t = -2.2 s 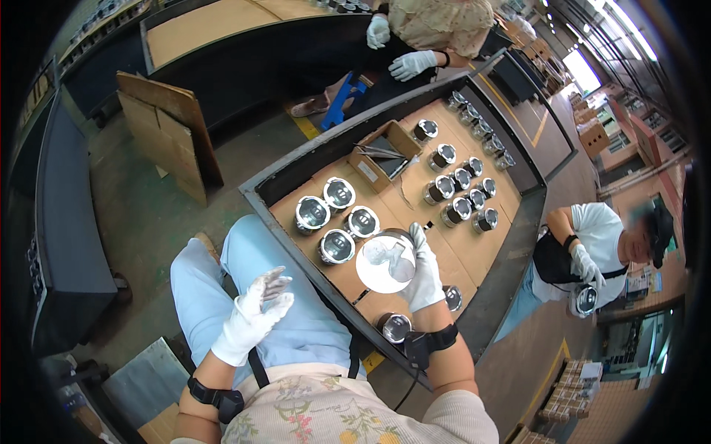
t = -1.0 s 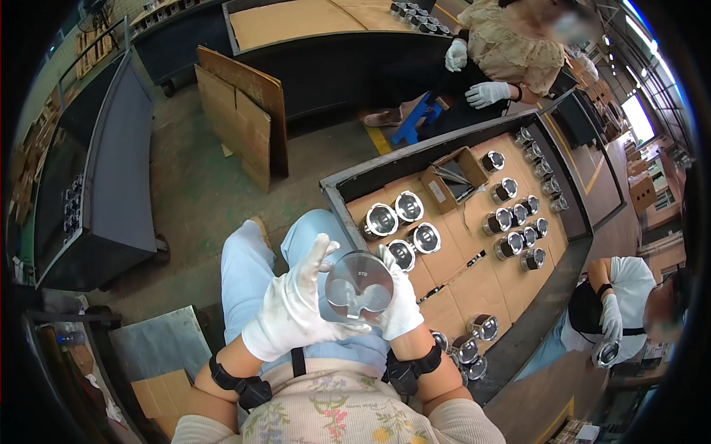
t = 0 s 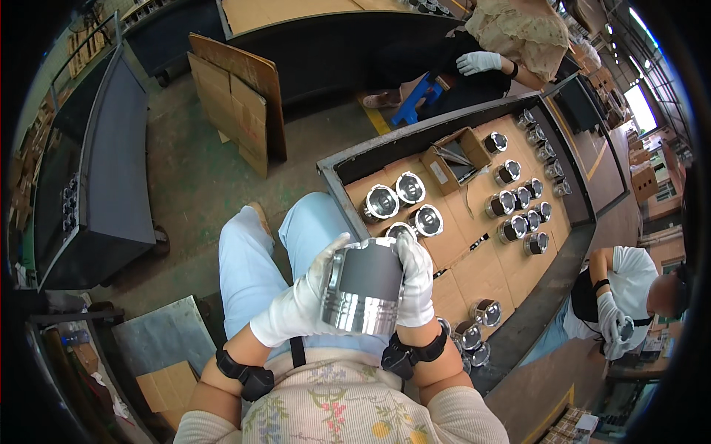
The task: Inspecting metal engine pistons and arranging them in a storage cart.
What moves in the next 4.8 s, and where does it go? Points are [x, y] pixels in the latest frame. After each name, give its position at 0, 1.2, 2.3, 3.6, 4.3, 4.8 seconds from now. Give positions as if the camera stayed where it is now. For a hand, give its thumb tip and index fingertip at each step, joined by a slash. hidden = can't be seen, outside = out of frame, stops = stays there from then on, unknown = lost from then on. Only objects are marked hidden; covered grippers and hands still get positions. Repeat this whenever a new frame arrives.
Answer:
silver piston with dark skirt: [363, 286] [354, 263] [347, 284] [468, 213] [442, 203] [450, 209]
left hand: [359, 329]/[337, 237] [336, 289]/[325, 223] [351, 315]/[325, 230] [410, 234]/[399, 206] [406, 225]/[393, 207] [410, 233]/[405, 219]
right hand: [400, 240]/[375, 245] [399, 233]/[344, 224] [396, 223]/[335, 230] [477, 219]/[470, 225] [455, 205]/[452, 218] [442, 226]/[444, 228]

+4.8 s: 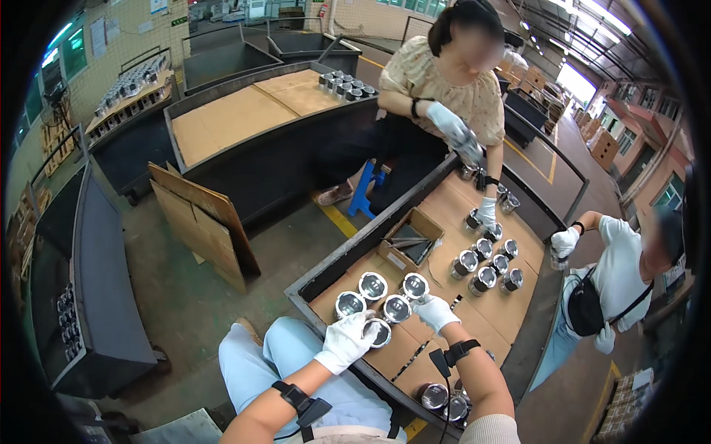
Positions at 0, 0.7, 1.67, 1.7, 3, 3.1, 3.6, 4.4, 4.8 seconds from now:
silver piston with dark skirt: [350, 305] [344, 312] [339, 327] [340, 326] [186, 145] [195, 151] [207, 181] [199, 150] [199, 150]
silver piston with dark skirt: [372, 286] [365, 289] [361, 303] [363, 303] [179, 130] [187, 137] [197, 166] [195, 139] [195, 139]
silver piston with dark skirt: [397, 309] [389, 312] [401, 337] [406, 341] [225, 109] [227, 110] [219, 141] [213, 129] [213, 129]
silver piston with dark skirt: [377, 332] [367, 336] [374, 353] [378, 357] [220, 129] [225, 129] [226, 157] [219, 139] [219, 139]
left hand: [377, 326]/[371, 315] [353, 314]/[359, 310] [358, 320]/[355, 313] [358, 319]/[355, 313] [187, 140]/[193, 140] [196, 145]/[201, 148] [206, 174]/[202, 178] [197, 155]/[200, 143] [227, 196]/[237, 178]
right hand: [411, 305]/[415, 304] [372, 328]/[369, 324] [379, 348]/[377, 345] [382, 352]/[379, 348] [229, 126]/[220, 127] [230, 125]/[223, 127] [218, 151]/[224, 154] [211, 140]/[212, 140] [278, 209]/[279, 212]

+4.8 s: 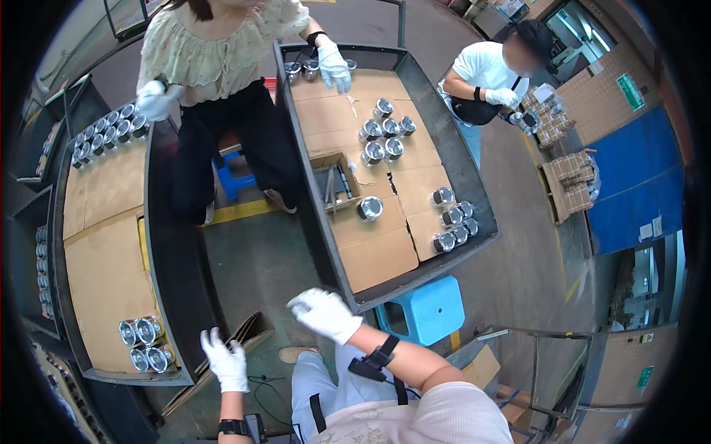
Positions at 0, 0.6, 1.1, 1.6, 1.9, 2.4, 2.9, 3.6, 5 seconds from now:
silver piston with dark skirt: [370, 208] [370, 208] [370, 208] [370, 208] [370, 208] [357, 229] [370, 248] [375, 269] [368, 275]
silver piston with dark skirt: [373, 153] [373, 153] [372, 149] [373, 165] [398, 200] [402, 238] [400, 248] [402, 234] [401, 248]
silver piston with dark skirt: [393, 149] [393, 149] [393, 144] [392, 156] [407, 182] [403, 218] [395, 229] [397, 218] [395, 226]
silver piston with dark skirt: [390, 128] [390, 128] [390, 128] [390, 128] [390, 128] [390, 128] [390, 128] [383, 138] [360, 242]
left hand: [230, 344]/[213, 329] [327, 262]/[310, 241] [332, 264]/[299, 244] [331, 266]/[303, 246] [350, 230]/[333, 208] [356, 218]/[353, 220] [369, 241]/[367, 236] [369, 261]/[367, 259] [367, 259]/[360, 256]
right hand: [298, 310]/[295, 307] [386, 172]/[387, 169] [374, 155]/[386, 146] [378, 164]/[376, 166] [401, 199]/[396, 196] [399, 236]/[396, 236] [392, 244]/[391, 245] [377, 135]/[381, 137] [398, 246]/[393, 243]

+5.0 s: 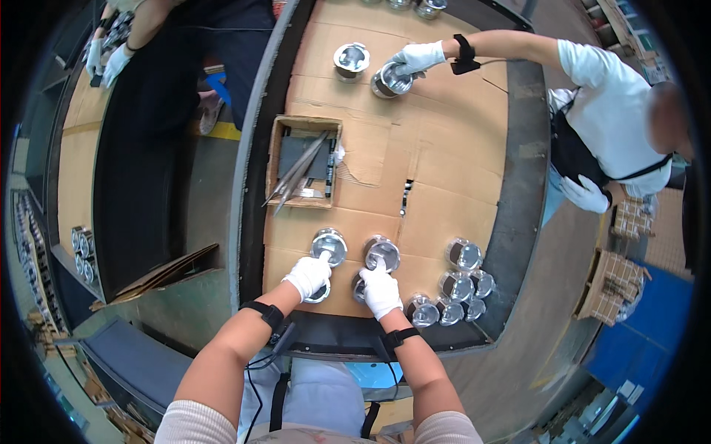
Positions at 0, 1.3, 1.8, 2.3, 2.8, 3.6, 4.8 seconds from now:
silver piston with dark skirt: [317, 289] [91, 349] [64, 275] [90, 247] [92, 253] [93, 251] [71, 264]
silver piston with dark skirt: [367, 289] [93, 321] [53, 262] [51, 222] [70, 229] [86, 232] [69, 240]
silver piston with dark skirt: [381, 255] [75, 273] [47, 233] [46, 199] [61, 220] [74, 225] [63, 234]
silver piston with dark skirt: [329, 246] [77, 330] [57, 271] [80, 245] [83, 248] [84, 247] [65, 257]
left hand: [325, 271]/[323, 261] [91, 343]/[89, 333] [62, 272]/[64, 268] [84, 242]/[88, 244] [90, 246]/[91, 245] [92, 250]/[94, 248] [103, 264]/[99, 257]
right hand: [365, 283]/[363, 276] [94, 303]/[87, 298] [54, 244]/[55, 248] [54, 204]/[54, 210] [70, 223]/[72, 224] [84, 233]/[86, 225] [98, 244]/[98, 245]

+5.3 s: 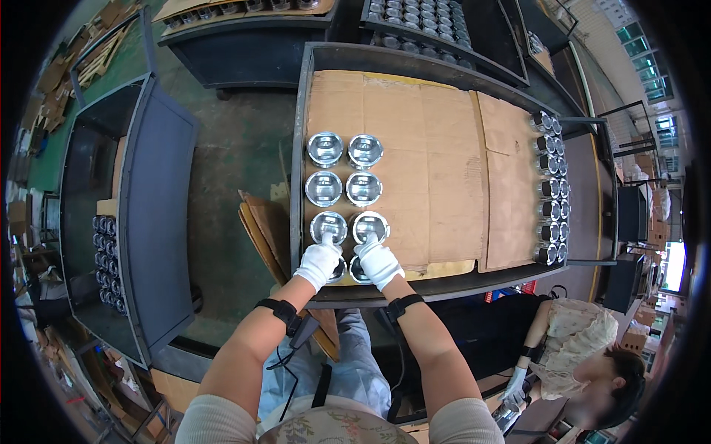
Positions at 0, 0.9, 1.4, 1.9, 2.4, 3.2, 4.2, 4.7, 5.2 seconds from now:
left hand: [339, 248]/[330, 239] [318, 266]/[330, 252] [279, 336]/[293, 332] [290, 357]/[294, 351] [246, 375]/[247, 369] [245, 394]/[246, 388] outside/[319, 443] outside [303, 433]/[305, 423]
right hand: [359, 250]/[363, 248] [390, 315]/[390, 305] [281, 393]/[280, 385] [284, 438]/[290, 429] outside outside outside outside outside

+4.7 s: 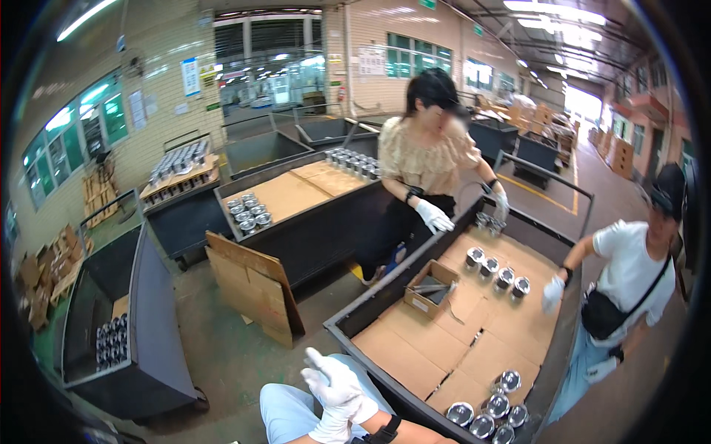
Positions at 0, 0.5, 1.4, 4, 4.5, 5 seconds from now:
silver piston with dark skirt: [460, 414] [460, 414] [456, 417] [395, 377] [407, 375] [403, 368]
left hand: [345, 386]/[354, 378] [307, 381]/[304, 371] [315, 379]/[318, 399] unknown
right hand: [305, 379]/[306, 357] [314, 427]/[314, 423] [449, 423]/[454, 425] [420, 350]/[398, 355] [441, 346]/[413, 350] [435, 339]/[405, 346]

